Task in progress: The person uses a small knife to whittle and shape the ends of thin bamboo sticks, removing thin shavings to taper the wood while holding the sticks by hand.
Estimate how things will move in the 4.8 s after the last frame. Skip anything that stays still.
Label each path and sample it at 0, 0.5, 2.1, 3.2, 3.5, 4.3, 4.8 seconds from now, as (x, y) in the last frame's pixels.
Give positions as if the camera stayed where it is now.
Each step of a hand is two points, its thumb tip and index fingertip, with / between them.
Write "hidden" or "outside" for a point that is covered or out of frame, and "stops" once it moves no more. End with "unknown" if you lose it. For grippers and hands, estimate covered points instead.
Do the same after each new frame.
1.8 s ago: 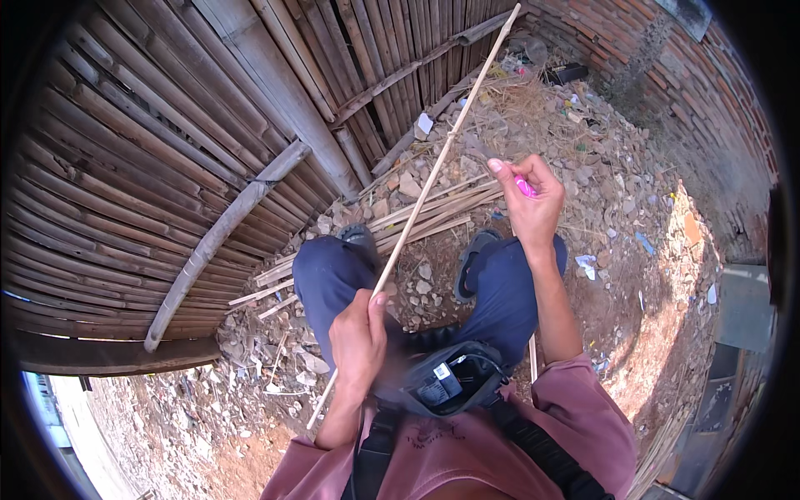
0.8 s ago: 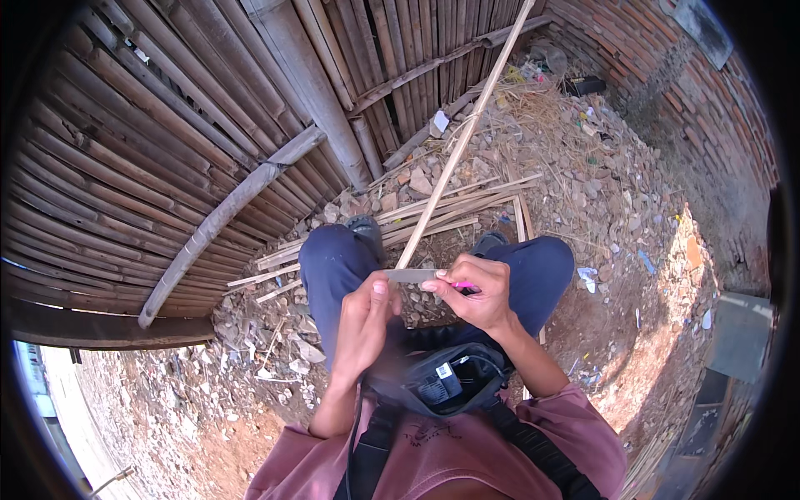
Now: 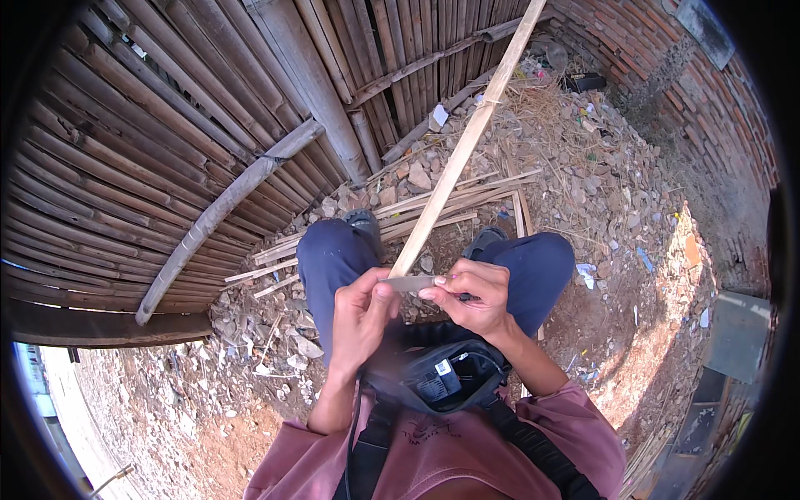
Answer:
long thin bamboo strip: (459, 159) (453, 158) (434, 178) (392, 230) (371, 210) (365, 216) (383, 205)
small knife with pink handle: (434, 282) (436, 282) (443, 259) (515, 172) (451, 168) (428, 157) (462, 122)
left hand: (390, 278)/(405, 279) (391, 278)/(404, 283) (402, 273)/(392, 258) (373, 289)/(361, 278) (367, 243)/(348, 226) (348, 271)/(341, 269) (360, 272)/(355, 271)
right hand: (421, 292)/(444, 288) (424, 292)/(444, 289) (432, 268)/(452, 269) (512, 181)/(522, 168) (458, 172)/(466, 159) (443, 158)/(453, 144) (457, 138)/(459, 120)

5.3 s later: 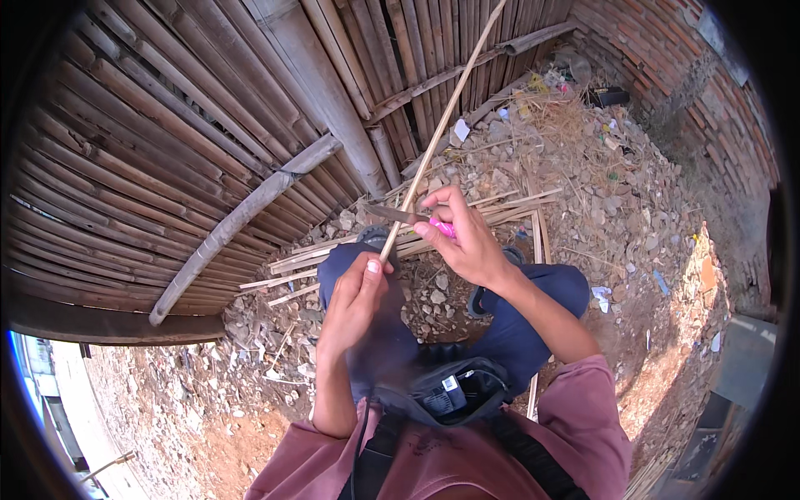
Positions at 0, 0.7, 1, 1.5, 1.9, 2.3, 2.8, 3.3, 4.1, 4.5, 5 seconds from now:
long thin bamboo strip: (425, 162) (418, 152) (415, 152) (421, 151) (423, 146) (426, 147) (421, 147) (415, 148) (413, 147) (418, 144) (401, 141)
small knife with pink handle: (419, 220) (395, 258) (396, 261) (403, 254) (414, 252) (417, 253) (415, 256) (414, 258) (415, 253) stops
left hand: (374, 258)/(389, 271) (356, 260)/(393, 295) (360, 263)/(395, 294) (366, 255)/(386, 285) (362, 256)/(387, 283) (371, 258)/(389, 281) (371, 258)/(388, 279) (371, 261)/(390, 281) (367, 258)/(386, 280) (366, 256)/(389, 281) (372, 254)/(385, 274)
right hand: (417, 225)/(425, 201) (399, 270)/(409, 260) (396, 274)/(407, 262) (400, 268)/(417, 257) (398, 261)/(424, 231) (393, 269)/(430, 255) (390, 270)/(430, 260) (390, 273)/(430, 264) (388, 269)/(427, 256) stops

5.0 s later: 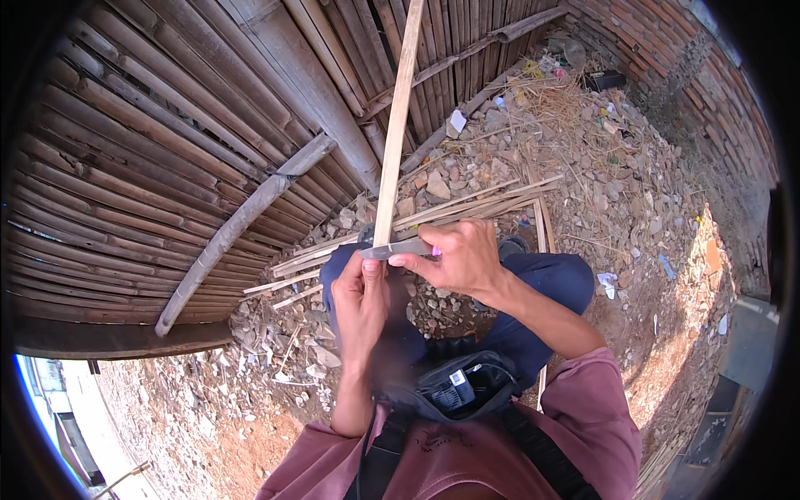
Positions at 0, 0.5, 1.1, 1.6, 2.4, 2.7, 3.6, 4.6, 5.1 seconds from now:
long thin bamboo strip: (395, 137) (394, 136) (391, 135) (389, 134) (427, 170) (403, 167) (392, 140) (381, 137) (378, 138)
small knife with pink handle: (418, 247) (418, 247) (417, 244) (417, 239) (513, 148) (512, 185) (415, 247) (415, 260) (415, 258)
left hand: (371, 255)/(387, 274) (370, 255)/(385, 272) (365, 252)/(383, 281) (389, 252)/(390, 258) (405, 297)/(390, 319) (381, 295)/(384, 312) (367, 266)/(391, 273) (363, 268)/(381, 284) (362, 261)/(379, 289)
right hand: (392, 265)/(431, 251) (391, 264)/(430, 251) (389, 261)/(430, 247) (389, 253)/(427, 241) (481, 131)/(501, 160) (496, 192)/(527, 197) (401, 260)/(430, 249) (391, 278)/(430, 263) (390, 272)/(431, 260)

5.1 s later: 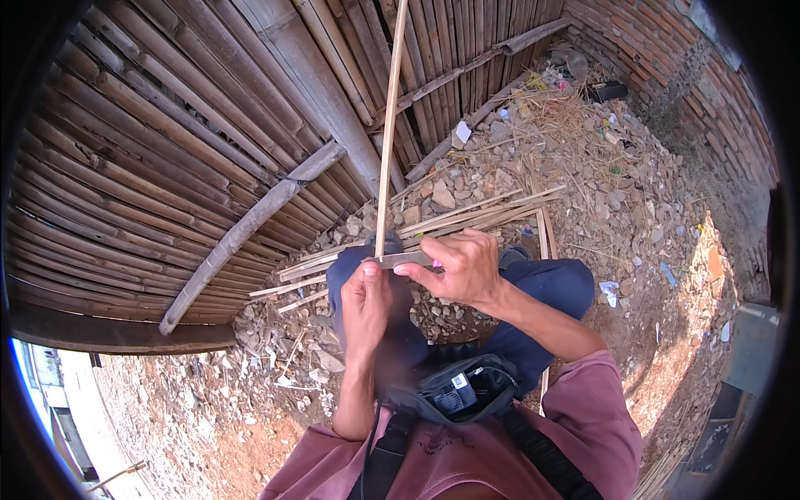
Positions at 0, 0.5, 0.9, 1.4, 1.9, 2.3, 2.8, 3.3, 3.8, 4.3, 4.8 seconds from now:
long thin bamboo strip: (388, 144) (388, 143) (390, 143) (387, 143) (383, 142) (401, 146) (429, 181) (410, 152) stops
small knife with pink handle: (421, 259) (421, 253) (421, 253) (423, 246) (422, 241) (436, 210) (500, 166) (426, 237) (422, 246) stops
left hand: (370, 260)/(385, 289) (366, 255)/(388, 283) (365, 254)/(386, 282) (368, 250)/(385, 277) (382, 251)/(384, 269) (392, 256)/(390, 279) (405, 290)/(406, 301) (382, 270)/(401, 278) (371, 260)/(400, 278) (401, 265)/(393, 279) (402, 267)/(393, 279)
right hand: (397, 271)/(436, 261) (398, 267)/(435, 256) (399, 266)/(434, 255) (399, 258)/(435, 249) (399, 252)/(437, 247) (412, 217)/(447, 220) (482, 150)/(490, 153) (420, 249)/(433, 233) (416, 256)/(427, 240) (411, 258)/(432, 251) (415, 252)/(435, 249)

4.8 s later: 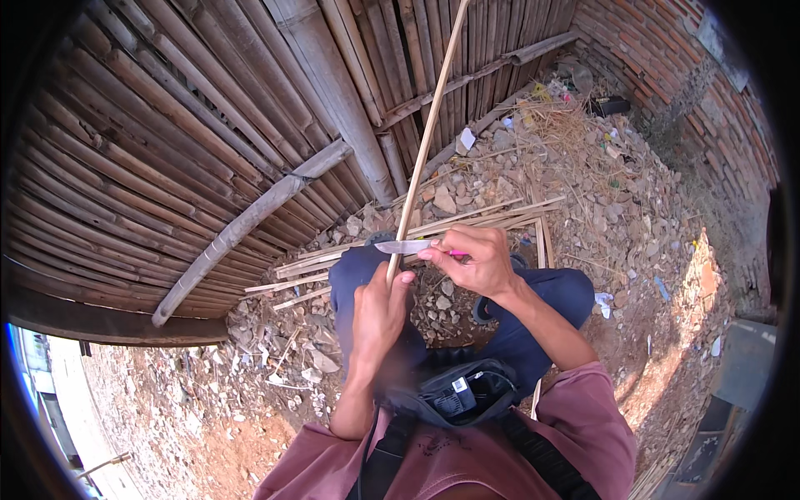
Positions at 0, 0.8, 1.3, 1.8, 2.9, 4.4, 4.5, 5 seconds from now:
long thin bamboo strip: (421, 156) (419, 152) (423, 186) (414, 171) (405, 192) (479, 186) (480, 190) (495, 201)
small knife with pink handle: (431, 247) (434, 234) (537, 175) (430, 251) (448, 217) (452, 299) (456, 301) (444, 310)
left hand: (409, 269)/(399, 280) (398, 269)/(395, 281) (388, 303)/(392, 318) (385, 285)/(400, 281) (387, 297)/(394, 293) (417, 332)/(414, 320) (421, 330)/(414, 317) (435, 333)/(430, 314)
right hand: (424, 255)/(443, 253) (431, 238)/(447, 237) (519, 155)/(527, 165) (422, 260)/(441, 250) (441, 219)/(459, 218) (451, 302)/(454, 287) (457, 299)/(454, 291) (446, 304)/(447, 298)

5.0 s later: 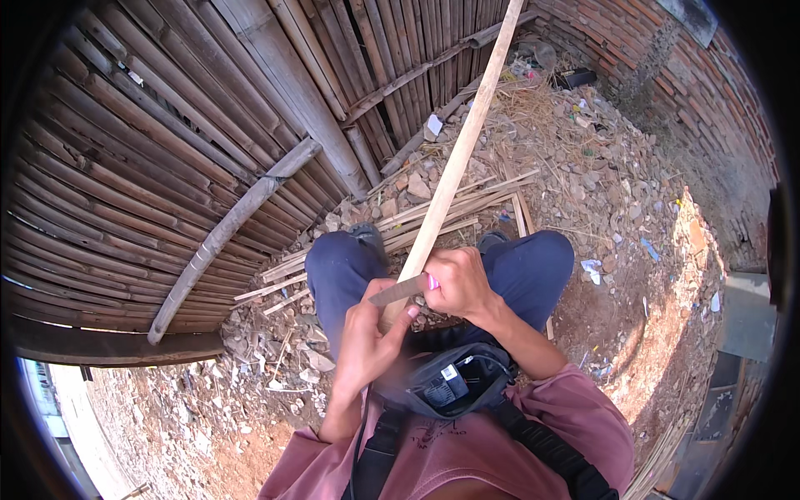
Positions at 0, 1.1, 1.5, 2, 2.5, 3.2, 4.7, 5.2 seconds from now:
long thin bamboo strip: (455, 169) (450, 176) (450, 164) (444, 163) (426, 158) (435, 174) (436, 164) (431, 167)
small knife with pink handle: (421, 284) (453, 214) (427, 259) (415, 269) (434, 209) (441, 198) (410, 274) (415, 246)
left hand: (415, 306)/(407, 287) (413, 319)/(404, 319) (416, 299)/(410, 295) (404, 290)/(398, 280) (392, 295)/(384, 306) (396, 300)/(383, 305) (400, 294)/(400, 290) (394, 287)/(388, 283)
right hand: (422, 277)/(423, 271) (457, 215)/(447, 206) (429, 254)/(430, 254) (421, 265)/(422, 263) (439, 213)/(436, 216) (440, 211)/(438, 215) (419, 271)/(423, 272) (422, 250)/(425, 250)

